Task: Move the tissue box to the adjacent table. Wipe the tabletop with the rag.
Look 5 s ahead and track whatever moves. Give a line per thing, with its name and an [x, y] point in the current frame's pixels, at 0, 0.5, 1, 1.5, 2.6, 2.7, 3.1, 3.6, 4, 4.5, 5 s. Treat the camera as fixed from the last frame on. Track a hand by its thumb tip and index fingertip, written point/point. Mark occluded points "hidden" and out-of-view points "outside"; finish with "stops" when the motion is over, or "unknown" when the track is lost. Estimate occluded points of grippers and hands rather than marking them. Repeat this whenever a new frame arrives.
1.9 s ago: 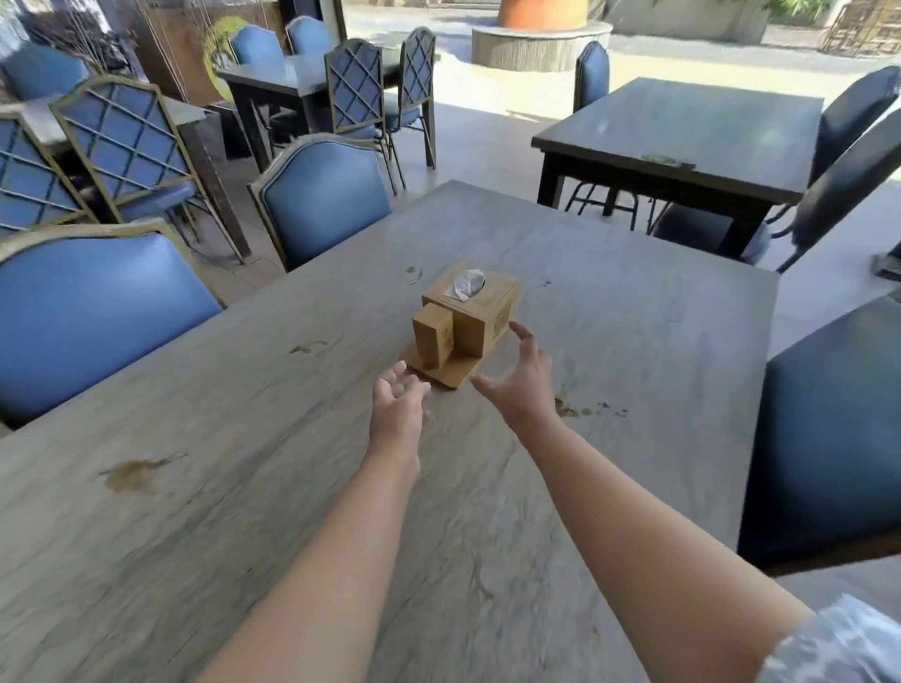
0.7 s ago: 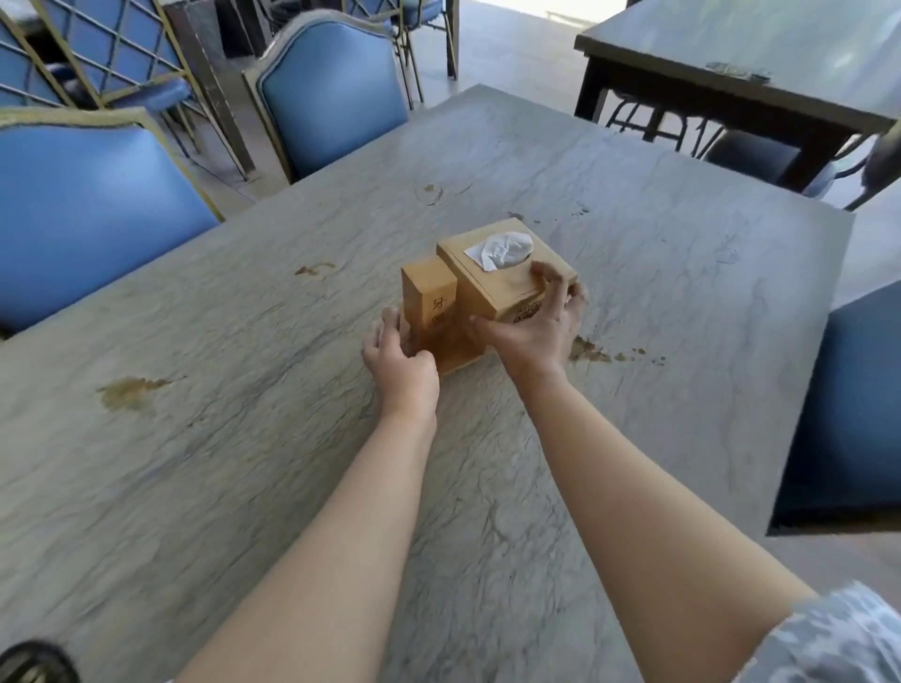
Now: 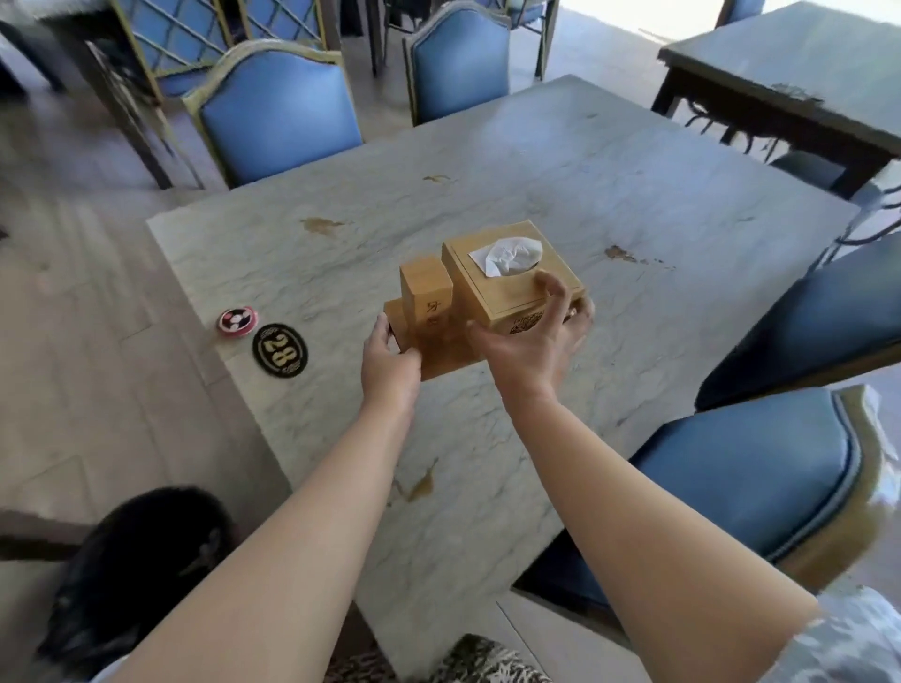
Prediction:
wooden tissue box: [487, 296] [289, 469] outside outside outside outside outside outside outside hidden hidden
purple rag with black trim: hidden hidden outside outside outside outside outside outside outside outside [328, 540]
left hand: [415, 349]/[380, 311] [208, 567]/[153, 526] outside outside outside outside outside outside outside [99, 677]/outside [267, 448]/[269, 467]
right hand: [473, 324]/[531, 276] [269, 532]/[335, 432] outside outside outside outside outside outside outside [212, 662]/[228, 658] [360, 449]/[367, 442]

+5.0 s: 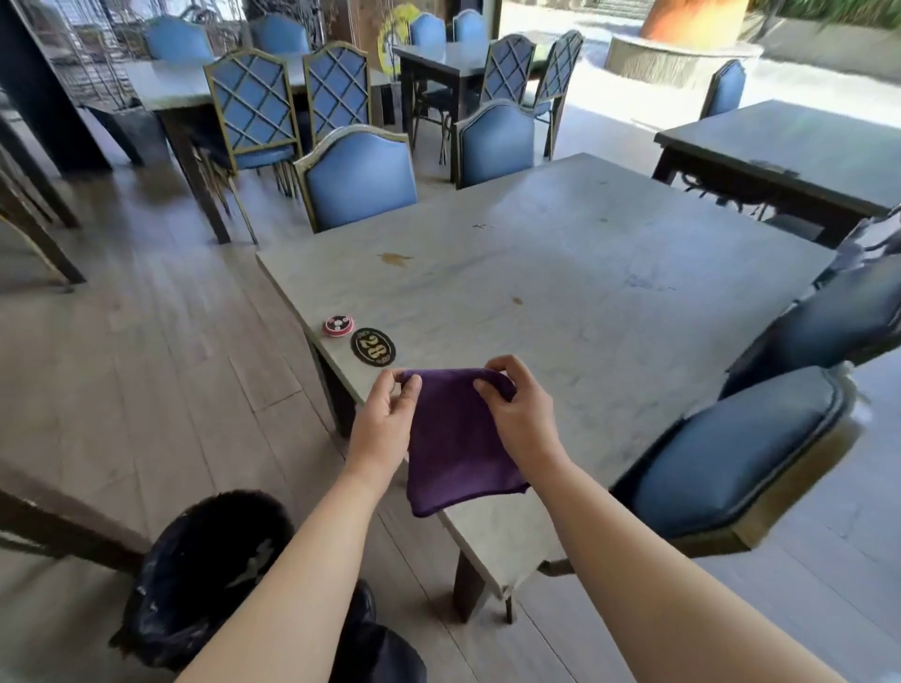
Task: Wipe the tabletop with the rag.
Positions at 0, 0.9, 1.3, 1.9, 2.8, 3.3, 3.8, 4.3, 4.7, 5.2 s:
purple rag with black trim: [462, 438] [419, 298] [423, 298] [395, 250] [434, 282] [430, 238] [423, 248] [433, 242] [498, 229] [505, 233]
left hand: [416, 376]/[418, 389] [398, 291]/[403, 269] [367, 281]/[373, 262] [354, 263]/[353, 253] [351, 253]/[357, 250] [351, 232]/[357, 231] [359, 237]/[362, 235] [403, 221]/[418, 219] [425, 219]/[438, 207] [423, 218]/[437, 209]
right hand: [478, 381]/[484, 376] [436, 274]/[441, 267] [386, 302]/[403, 283] [371, 255]/[374, 244] [406, 279]/[420, 266] [409, 237]/[421, 228] [400, 253]/[412, 242] [415, 241]/[432, 230] [483, 218]/[502, 216] [490, 223]/[509, 219]

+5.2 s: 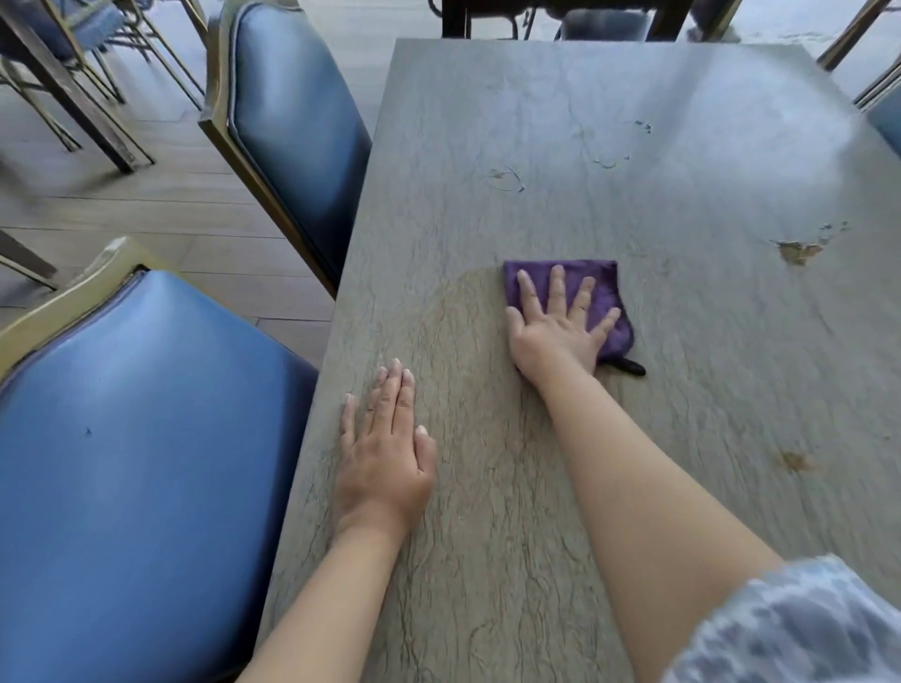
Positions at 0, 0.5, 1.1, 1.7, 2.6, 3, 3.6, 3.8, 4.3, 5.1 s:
purple rag with black trim: [566, 314] [600, 453] [576, 416] [639, 390] [524, 583] [502, 632] outside outside outside [458, 404]
left hand: [417, 427]/[404, 369] [428, 433]/[419, 374] [650, 477]/[630, 393] [703, 439]/[701, 385] outside/[600, 624] outside/[578, 675] [417, 682]/[446, 587] [405, 621]/[417, 533] [427, 458]/[457, 429] [411, 306]/[437, 265]
right hand: [510, 307]/[523, 272] [535, 444]/[555, 395] [741, 581]/[749, 551] [754, 612]/[784, 563] outside outside outside outside [402, 629]/[459, 574] [443, 349]/[503, 356]

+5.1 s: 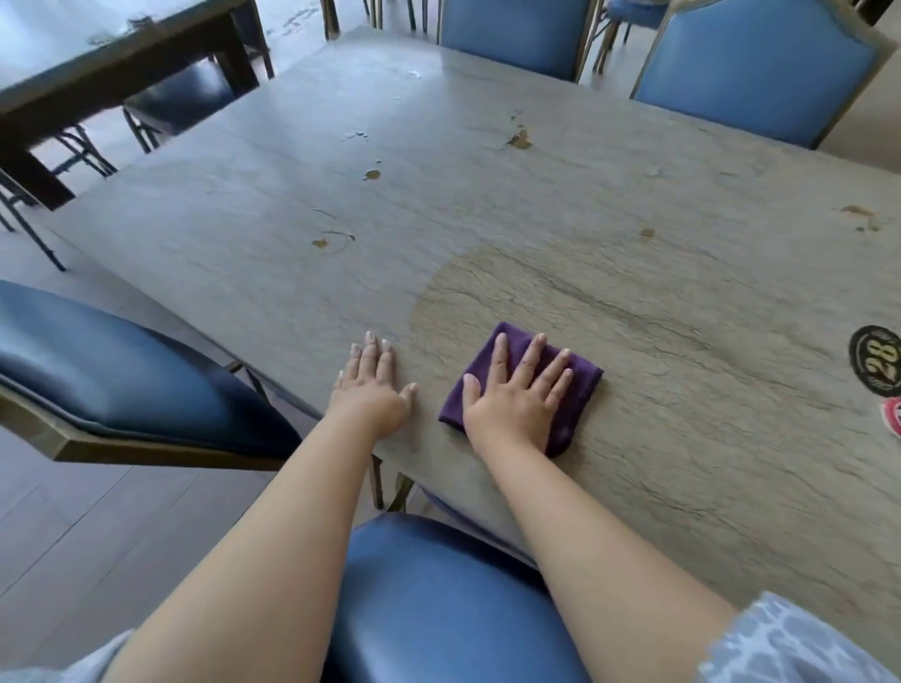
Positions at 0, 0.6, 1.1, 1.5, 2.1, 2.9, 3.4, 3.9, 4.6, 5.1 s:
purple rag with black trim: [522, 389] [435, 311] [499, 268] [430, 238] [418, 260] [347, 260] [330, 239] [294, 196] [305, 230] [307, 208]
left hand: [412, 379]/[384, 338] [335, 296]/[344, 263] [368, 269]/[381, 247] [364, 272]/[370, 234] [350, 255]/[364, 224] [358, 293]/[383, 256] [347, 267]/[367, 232] [305, 217]/[326, 190] [247, 181]/[277, 169] [242, 173]/[276, 170]
right hand: [471, 375]/[506, 334] [390, 296]/[423, 266] [463, 247]/[501, 229] [393, 236]/[407, 209] [401, 252]/[408, 230] [460, 300]/[482, 273] [409, 299]/[426, 269] [345, 274]/[368, 253] [283, 212]/[320, 201] [282, 195]/[312, 181]

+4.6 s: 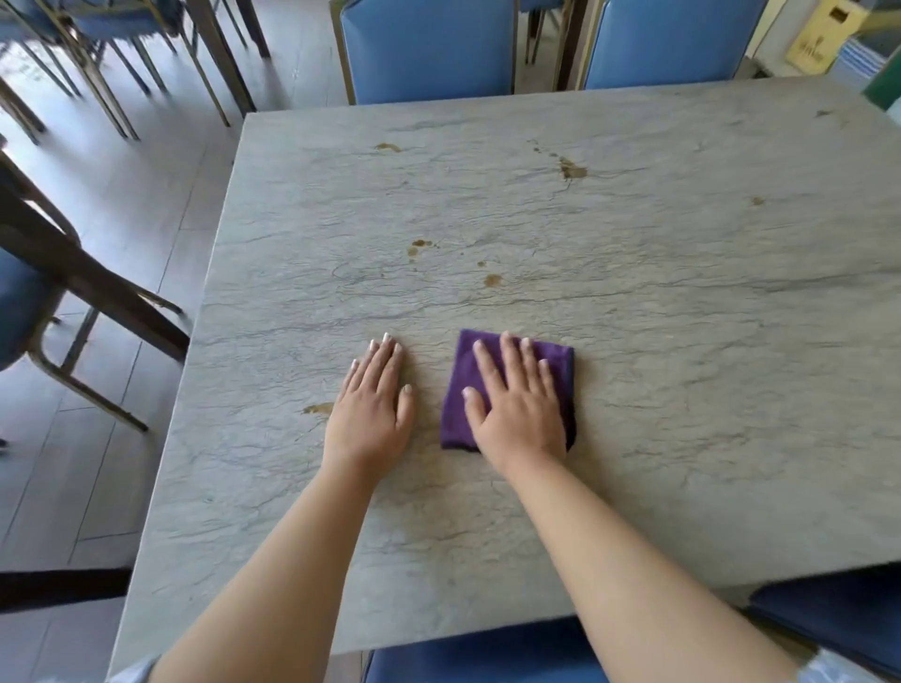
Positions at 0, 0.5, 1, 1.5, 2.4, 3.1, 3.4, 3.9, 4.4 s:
purple rag with black trim: [510, 393] [487, 366] [418, 363] [489, 439] [301, 527] [280, 372] [341, 411] [284, 409] [242, 507]
left hand: [405, 384]/[396, 344] [397, 379]/[396, 346] [292, 346]/[325, 331] [303, 367]/[321, 339] [266, 413]/[299, 378] [253, 310]/[279, 285] [255, 312]/[279, 283] [309, 466]/[348, 399] [236, 553]/[297, 513]
right hand: [470, 391]/[484, 348] [450, 371]/[447, 332] [370, 353]/[404, 314] [441, 416]/[493, 390] [243, 525]/[302, 465] [234, 357]/[279, 321] [305, 380]/[364, 363] [377, 502]/[412, 476] [370, 533]/[418, 503]

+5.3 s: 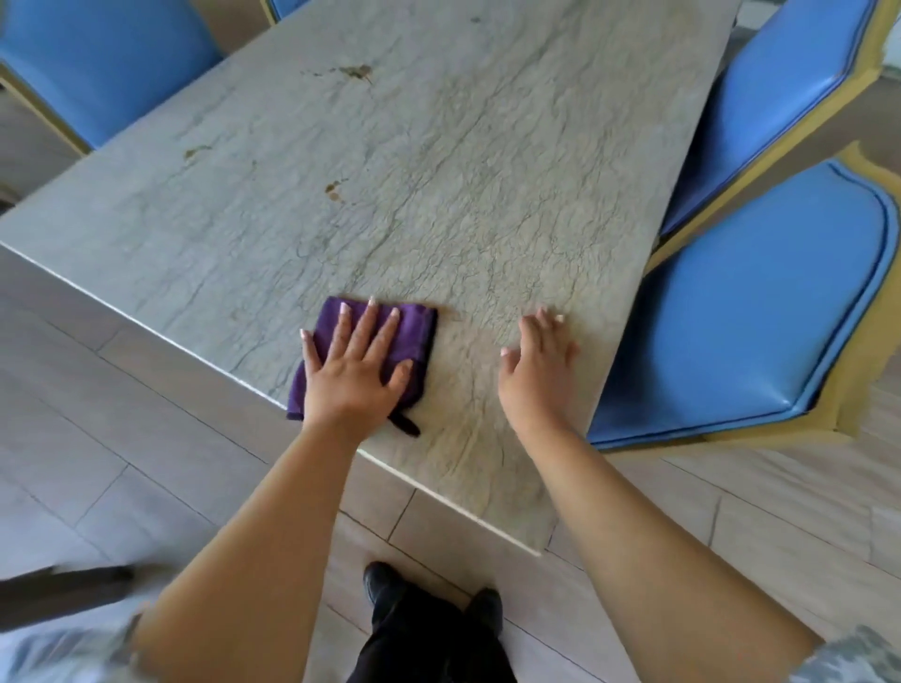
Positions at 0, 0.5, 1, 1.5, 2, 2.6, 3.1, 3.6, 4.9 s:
purple rag with black trim: [365, 360] [257, 295] [310, 237] [361, 162] [346, 190] [429, 141] [414, 135] [400, 189] [247, 326]
left hand: [406, 360]/[392, 311] [296, 295]/[289, 254] [333, 260]/[356, 218] [386, 179]/[402, 143] [374, 209]/[387, 172] [299, 170]/[307, 150] [291, 166]/[297, 155] [252, 181]/[267, 181] [193, 243]/[234, 235]
right hand: [512, 346]/[528, 314] [392, 284]/[398, 251] [430, 265]/[437, 218] [442, 206]/[449, 158] [439, 198]/[446, 165] [399, 128]/[429, 111] [385, 131]/[407, 111] [372, 183]/[403, 164] [216, 297]/[273, 297]

